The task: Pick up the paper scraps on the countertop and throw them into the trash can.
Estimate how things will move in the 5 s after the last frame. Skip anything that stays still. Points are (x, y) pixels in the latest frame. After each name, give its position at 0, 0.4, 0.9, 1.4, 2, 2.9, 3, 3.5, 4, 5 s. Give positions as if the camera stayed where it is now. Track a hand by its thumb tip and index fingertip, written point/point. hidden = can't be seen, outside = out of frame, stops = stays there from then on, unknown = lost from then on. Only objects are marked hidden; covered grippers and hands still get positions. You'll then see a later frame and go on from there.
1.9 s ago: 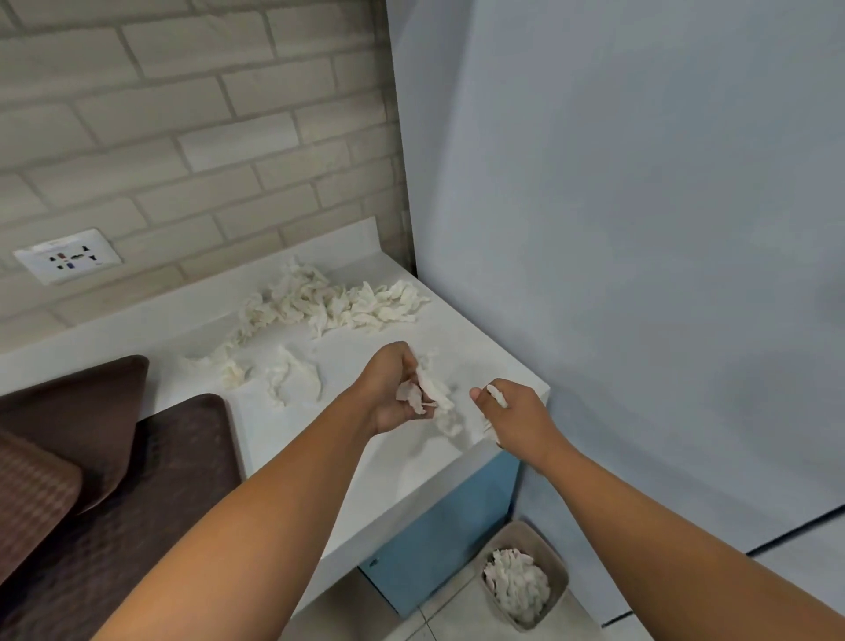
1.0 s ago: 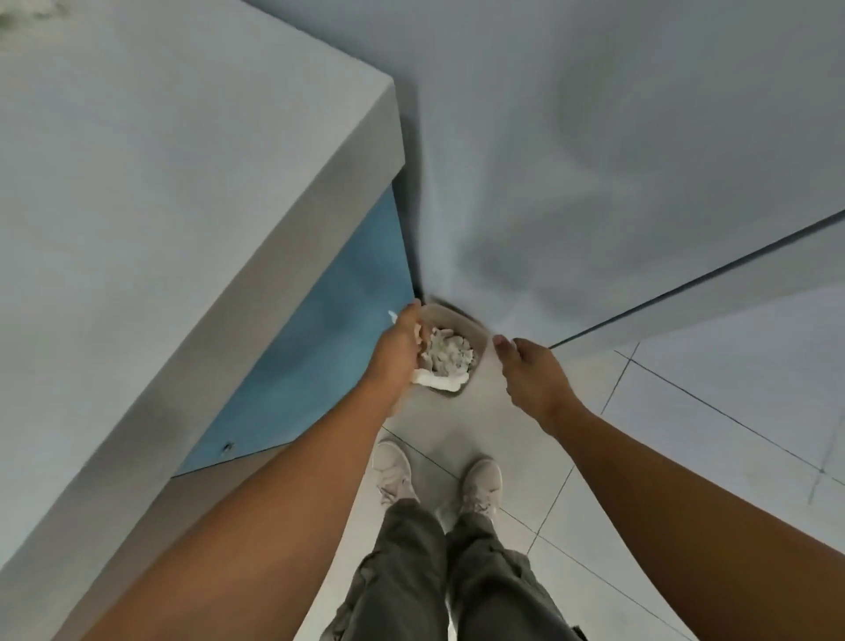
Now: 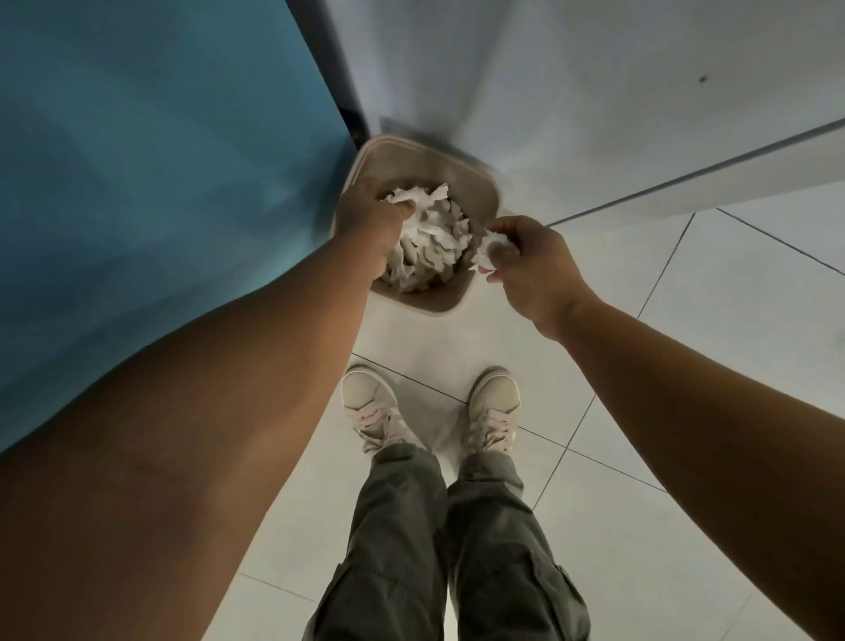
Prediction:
white paper scrap: (488, 251) (426, 224) hidden hidden hidden hidden hidden hidden hidden hidden
left hand: (416, 201)/(397, 184) (379, 245)/(376, 220) (368, 229)/(372, 190) unknown
right hand: (496, 248)/(482, 234) (422, 230)/(422, 209) (481, 237)/(488, 175) unknown

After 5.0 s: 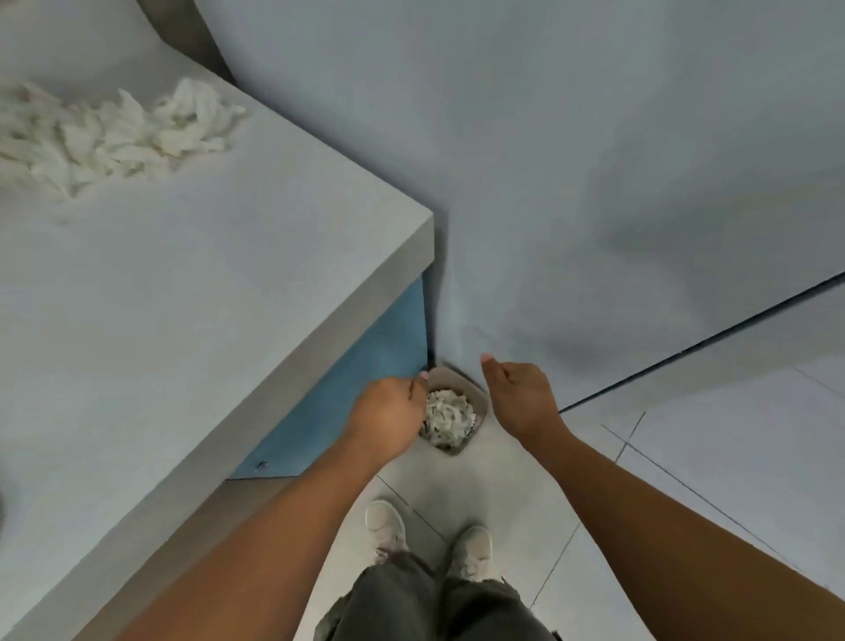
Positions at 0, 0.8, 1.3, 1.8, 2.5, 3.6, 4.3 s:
curled white paper strip: hidden (484, 450) (471, 415) hidden hidden hidden hidden
left hand: (421, 372)/(408, 415) (443, 430)/(448, 426) (431, 425)/(437, 414) (405, 425)/(410, 415) (428, 385)/(429, 358) outside outside
right hand: (489, 352)/(507, 395) (488, 434)/(477, 432) (474, 422)/(460, 407) (438, 412)/(437, 395) (469, 390)/(462, 360) outside (35, 221)/(43, 181)

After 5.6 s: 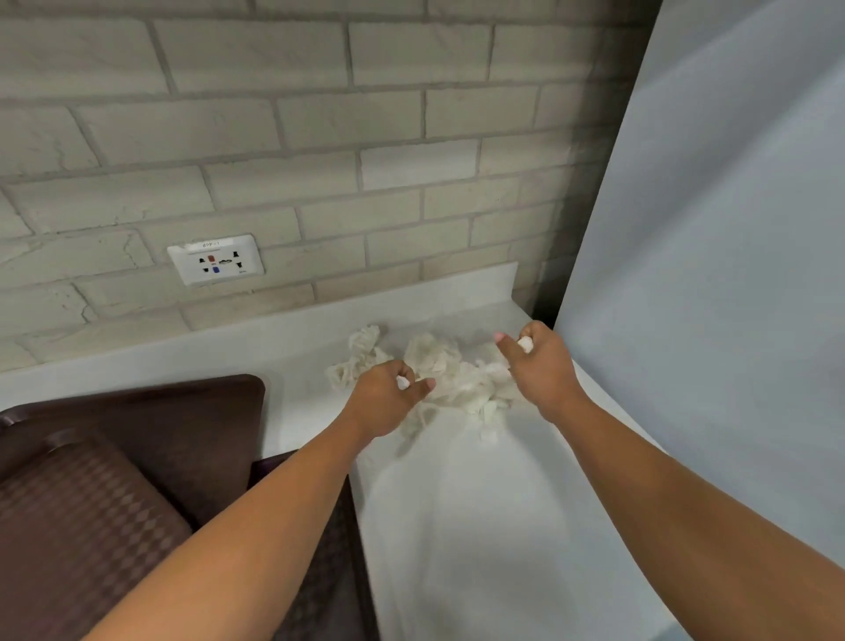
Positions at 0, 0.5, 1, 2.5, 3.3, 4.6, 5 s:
twisted white paper scrap: (405, 383) (457, 422) hidden outside hidden hidden hidden
white paper strip: (524, 346) (525, 493) (735, 503) outside outside hidden hidden
small white paper scrap: hidden hidden hidden hidden hidden (444, 456) (417, 431)
left hand: (433, 377)/(410, 390) (479, 409)/(461, 431) (630, 452)/(594, 490) outside outside (533, 504)/(527, 474) (415, 444)/(409, 422)
right hand: (499, 334)/(523, 348) (566, 487)/(566, 481) (707, 492)/(729, 513) outside outside (595, 526)/(581, 492) (467, 452)/(458, 430)

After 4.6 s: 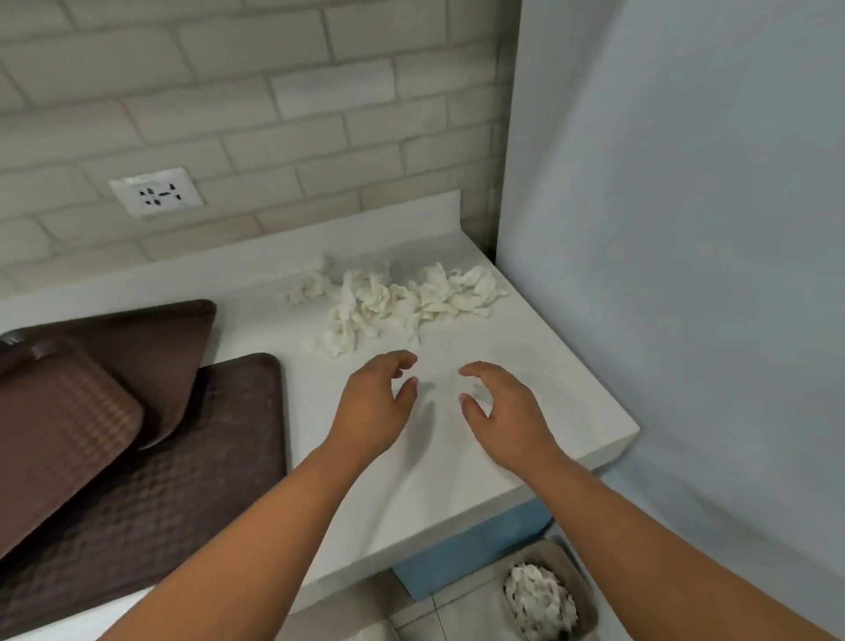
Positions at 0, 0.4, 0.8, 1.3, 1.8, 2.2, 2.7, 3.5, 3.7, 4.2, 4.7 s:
small white paper scrap: (335, 341) (333, 332) (333, 353) (235, 305) (260, 306) (284, 306) hidden hidden hidden (553, 594) (556, 620)
crumpled white paper scrap: hidden hidden (334, 312) (321, 326) (309, 290) (398, 288) (487, 406) (647, 601) (660, 607) (628, 614) outside
left hand: (412, 380)/(413, 358) (339, 347)/(338, 331) (345, 362)/(349, 358) (236, 313)/(252, 313) (253, 291)/(236, 318) (315, 295)/(317, 313) (409, 340)/(410, 352) (599, 530)/(570, 560) (574, 550)/(567, 574) (546, 595)/(552, 595) (550, 627)/(555, 619)
right hand: (463, 396)/(457, 371) (376, 349)/(371, 332) (381, 337)/(374, 323) (325, 346)/(315, 329) (299, 301)/(314, 296) (412, 289)/(408, 294) (498, 414)/(498, 396) (660, 590)/(657, 599) (658, 615)/(674, 638) (617, 617)/(623, 623) outside

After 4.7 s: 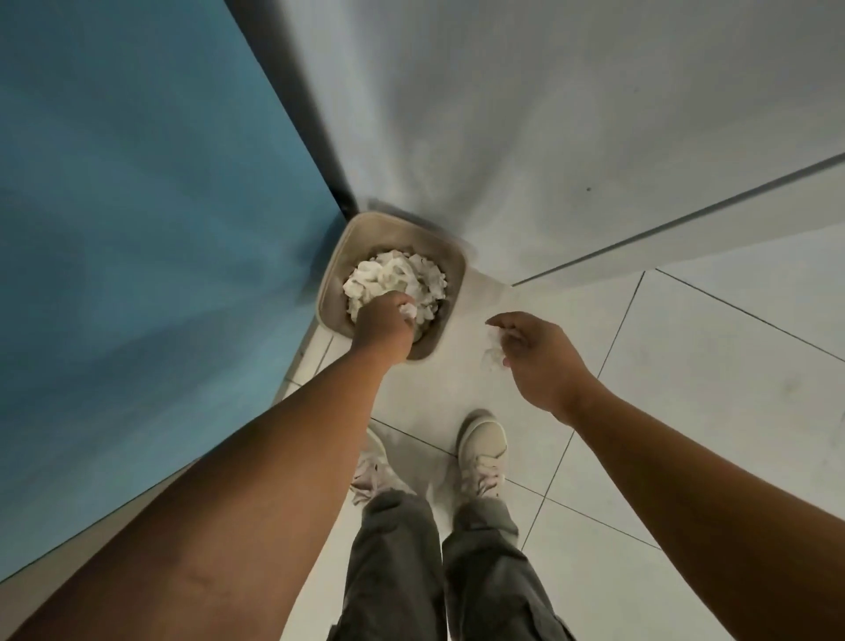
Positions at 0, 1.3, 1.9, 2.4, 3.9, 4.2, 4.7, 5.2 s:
left hand: (409, 320)/(412, 304) (349, 295)/(346, 251) unknown
right hand: (517, 337)/(488, 327) (429, 301)/(432, 254) unknown

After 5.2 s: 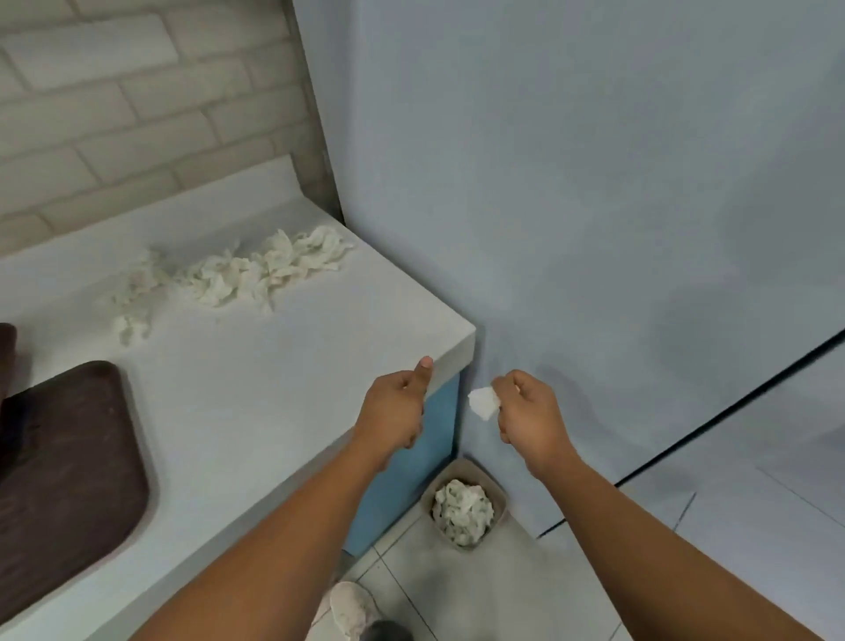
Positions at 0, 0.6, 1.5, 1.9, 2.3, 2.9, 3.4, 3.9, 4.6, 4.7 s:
folded white paper scrap: hidden (455, 476) (458, 505) hidden hidden hidden hidden hidden hidden hidden
wide white paper scrap: (483, 402) (486, 473) (488, 517) (464, 501) hidden hidden hidden hidden hidden hidden
small white paper scrap: (129, 326) (129, 326) (129, 326) (129, 326) (129, 326) (129, 326) (129, 326) (129, 326) (84, 308) (31, 305)
left hand: (427, 356)/(412, 399) (454, 480)/(459, 483) (452, 513)/(461, 496) (436, 508)/(444, 496) (450, 498)/(458, 484) (473, 437)/(475, 407) (325, 382)/(324, 350) (132, 331)/(130, 310) (76, 312)/(89, 303) (32, 310)/(37, 294)
right hand: (497, 384)/(508, 408) (501, 474)/(497, 480) (495, 530)/(489, 519) (459, 511)/(467, 499) (479, 502)/(484, 490) (501, 440)/(501, 416) (372, 364)/(367, 336) (199, 317)/(193, 299) (111, 303)/(113, 289) (89, 306)/(88, 287)

